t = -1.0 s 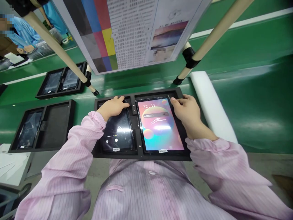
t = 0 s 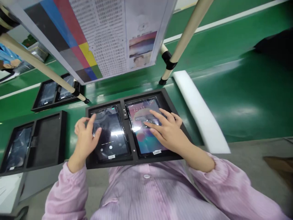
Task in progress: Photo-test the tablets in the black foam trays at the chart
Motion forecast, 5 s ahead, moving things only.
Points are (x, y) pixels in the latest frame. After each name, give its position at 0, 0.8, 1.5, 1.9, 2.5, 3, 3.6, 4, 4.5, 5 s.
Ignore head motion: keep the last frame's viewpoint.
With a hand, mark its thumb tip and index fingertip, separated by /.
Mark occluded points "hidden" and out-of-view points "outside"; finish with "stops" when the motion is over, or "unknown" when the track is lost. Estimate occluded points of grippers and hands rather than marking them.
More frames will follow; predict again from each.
black foam tray with two tablets: hidden hidden hidden hidden hidden (157, 139) (137, 126) (137, 124) (134, 124) (134, 124)
left hand: (99, 127)/(96, 115) (91, 139)/(86, 130) (93, 142)/(89, 132) (90, 135)/(90, 126) unknown
right hand: (152, 127)/(146, 125) (168, 127)/(160, 126) (181, 96)/(178, 83) unknown

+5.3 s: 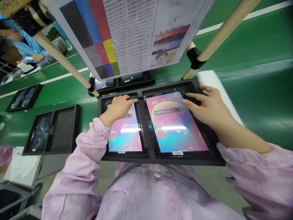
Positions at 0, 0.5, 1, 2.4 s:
left hand: (131, 104)/(137, 101) (125, 102)/(135, 98) (127, 103)/(139, 103) (112, 127)/(119, 122)
right hand: (180, 99)/(186, 95) (182, 100)/(185, 95) (185, 94)/(182, 95) (196, 117)/(183, 115)

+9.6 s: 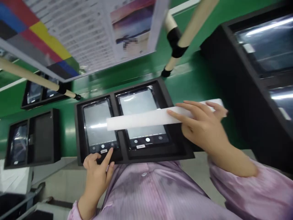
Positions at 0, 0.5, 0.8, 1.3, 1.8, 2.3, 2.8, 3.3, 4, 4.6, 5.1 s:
white foam strip: (163, 117) (231, 79) (209, 119) stops
black tablet: (99, 126) (99, 126) (99, 126) (96, 132) (73, 140) (68, 130) (76, 125) (75, 126) (60, 173) (93, 146) (80, 151)
left hand: (108, 161)/(111, 151) (109, 158)/(109, 146) (92, 151)/(82, 140) (79, 145)/(83, 137) (41, 183)/(45, 157) (72, 199)/(15, 176) (97, 165)/(19, 173) (100, 165)/(22, 173) (53, 167)/(52, 149) (67, 155)/(71, 139) (79, 137)/(78, 129)
right hand: (184, 118)/(167, 113) (202, 137)/(226, 120) (173, 135)/(186, 116) (161, 132)/(177, 110) (113, 209)/(102, 142) unknown

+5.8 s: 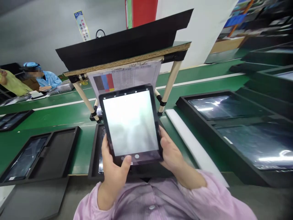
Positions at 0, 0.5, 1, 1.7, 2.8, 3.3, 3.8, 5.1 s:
black tablet: (131, 126) (121, 121) (121, 121) (124, 131) (118, 129) (137, 139) (152, 145) (152, 147)
left hand: (127, 152)/(107, 134) (126, 149)/(95, 134) (126, 151)/(96, 135) (101, 147)/(98, 138) (96, 149)/(95, 136) (113, 142)/(111, 134) (136, 142)/(135, 138) (119, 151)/(120, 145)
right hand: (160, 136)/(149, 124) (149, 127)/(132, 127) (148, 128)/(131, 127) (160, 126)/(141, 114) (152, 128)/(140, 113) (159, 128)/(155, 106) (160, 141)/(155, 139) (167, 144)/(160, 141)

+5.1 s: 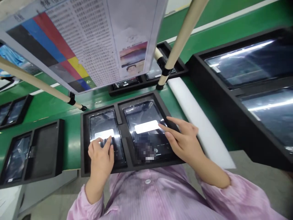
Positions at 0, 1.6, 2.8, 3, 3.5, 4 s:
white foam strip: (200, 119) (200, 119) (200, 119) (200, 119) (202, 98) (156, 129)
black foam tray with two tablets: (146, 76) (120, 99) (124, 132) (124, 136) (123, 138) (119, 140)
left hand: (109, 145)/(110, 137) (115, 117)/(109, 119) unknown
right hand: (167, 131)/(158, 126) (161, 130)/(158, 122) unknown

